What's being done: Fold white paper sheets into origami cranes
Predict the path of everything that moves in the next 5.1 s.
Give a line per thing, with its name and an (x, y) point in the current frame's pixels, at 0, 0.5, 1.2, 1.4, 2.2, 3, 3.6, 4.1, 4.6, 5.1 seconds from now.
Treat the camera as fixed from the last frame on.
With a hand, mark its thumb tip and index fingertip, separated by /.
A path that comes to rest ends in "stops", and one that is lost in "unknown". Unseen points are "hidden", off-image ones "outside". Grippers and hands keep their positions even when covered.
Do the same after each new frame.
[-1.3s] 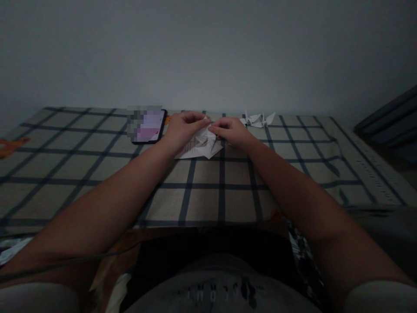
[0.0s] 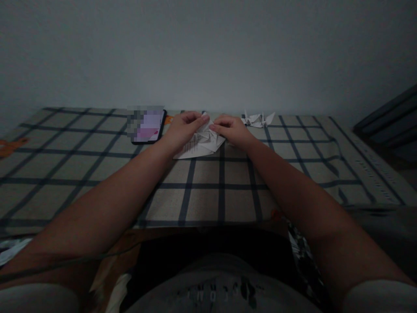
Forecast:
partly folded white origami paper: (208, 134) (211, 128) (209, 130) (209, 129) (207, 123) stops
left hand: (210, 117)/(204, 124) (212, 126)/(210, 122) (209, 131)/(209, 116) (210, 131)/(210, 116) (207, 125)/(202, 108) stops
right hand: (208, 128)/(211, 131) (209, 119)/(213, 123) (209, 126)/(208, 126) (209, 125)/(208, 126) (205, 125)/(212, 134) (206, 130)/(211, 138) (206, 131)/(211, 140) (206, 127)/(211, 138) (207, 131)/(212, 139) (206, 132)/(211, 139)

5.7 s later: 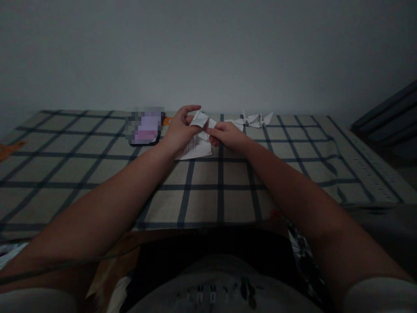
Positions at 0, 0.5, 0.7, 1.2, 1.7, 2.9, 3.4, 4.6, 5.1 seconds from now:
partly folded white origami paper: (203, 123) (204, 122) (203, 122) (203, 124) (205, 128) (210, 123) (210, 127) (210, 130) (211, 134)
left hand: (206, 126)/(200, 108) (207, 124)/(199, 107) (205, 123)/(197, 105) (203, 122)/(195, 107) (208, 129)/(204, 115) (203, 112)/(210, 119) (210, 119)/(210, 125) (212, 120)/(209, 129) (212, 125)/(210, 132)
right hand: (203, 130)/(211, 140) (204, 131)/(210, 138) (206, 135)/(209, 139) (204, 137)/(208, 141) (207, 124)/(208, 118) (209, 115)/(214, 121) (209, 116)/(214, 123) (206, 121)/(214, 126) (206, 119)/(214, 124)

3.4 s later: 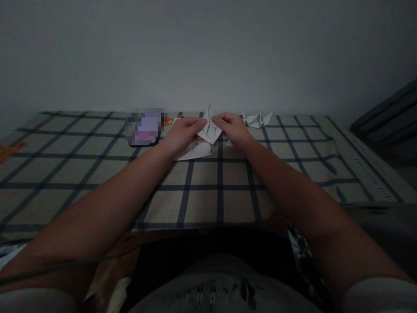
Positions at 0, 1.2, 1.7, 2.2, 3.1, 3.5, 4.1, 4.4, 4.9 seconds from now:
partly folded white origami paper: (209, 128) (209, 131) (210, 135) stops
left hand: (209, 119)/(209, 126) (211, 121)/(209, 130) (212, 125)/(209, 133) stops
right hand: (208, 117)/(213, 123) (205, 121)/(213, 127) (205, 119)/(213, 125) (206, 119)/(216, 129) (205, 117)/(213, 126) (206, 116)/(212, 124) (209, 111)/(213, 124) (211, 108)/(212, 122) (207, 113)/(214, 122)

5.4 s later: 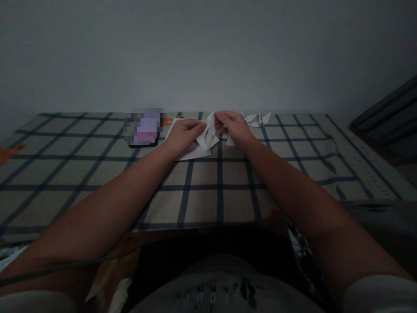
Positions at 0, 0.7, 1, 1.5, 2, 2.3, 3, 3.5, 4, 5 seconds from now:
partly folded white origami paper: (209, 133) (211, 135) (208, 127) (208, 124) (208, 127) (208, 127) (209, 127) (209, 126) (209, 127) (208, 130)
left hand: (209, 126)/(209, 130) (212, 129)/(211, 133) (208, 121)/(208, 127) (207, 120)/(209, 123) (209, 123)/(210, 124) (207, 124)/(208, 118) (205, 123)/(204, 120) (204, 125)/(203, 120) (203, 126)/(203, 122) (204, 126)/(204, 118)
right hand: (212, 108)/(214, 121) (212, 111)/(214, 119) (209, 114)/(210, 116) (206, 117)/(213, 121) (204, 121)/(211, 121) (205, 122)/(210, 121) (205, 119)/(211, 121) (205, 119)/(212, 120) (206, 121)/(212, 120) (205, 123)/(211, 122)

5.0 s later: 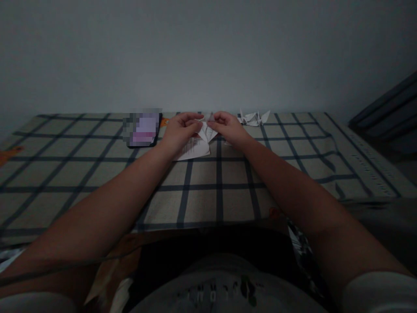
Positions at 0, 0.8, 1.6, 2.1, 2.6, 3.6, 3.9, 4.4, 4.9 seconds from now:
left hand: (203, 126)/(202, 118) (208, 129)/(205, 115) (209, 132)/(207, 115) (209, 131)/(207, 114) (210, 132)/(207, 114) (211, 136)/(208, 114) (210, 137)/(208, 115) (205, 124)/(200, 122) (204, 122)/(201, 120)
right hand: (204, 122)/(210, 122) (205, 120)/(213, 123) (206, 119)/(218, 123) (208, 119)/(219, 123) (208, 117)/(219, 122) (208, 113)/(220, 120) (207, 114)/(219, 121) (204, 120)/(208, 123) (205, 120)/(211, 120)

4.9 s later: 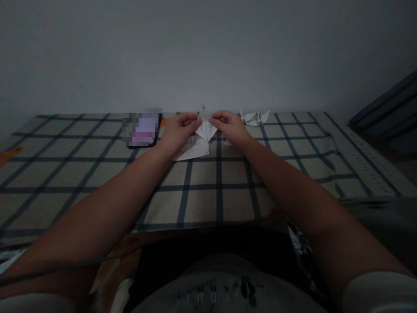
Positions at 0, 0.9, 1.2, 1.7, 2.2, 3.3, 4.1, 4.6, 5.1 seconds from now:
partly folded white origami paper: (206, 127) (205, 131) (206, 134) (208, 136) (210, 136) (205, 125) (204, 127) (203, 122) (198, 122)
left hand: (204, 122)/(200, 120) (207, 123)/(203, 126) (209, 126)/(204, 128) (211, 130)/(207, 131) (209, 127)/(211, 131) (204, 121)/(200, 108) (204, 125)/(200, 109) (203, 118)/(194, 107) (204, 114)/(202, 119)
right hand: (205, 120)/(210, 120) (203, 124)/(210, 127) (205, 123)/(209, 125) (205, 121)/(210, 124) (205, 117)/(213, 121) (206, 120)/(209, 116) (205, 124)/(208, 112) (205, 121)/(213, 125) (199, 133)/(204, 131)

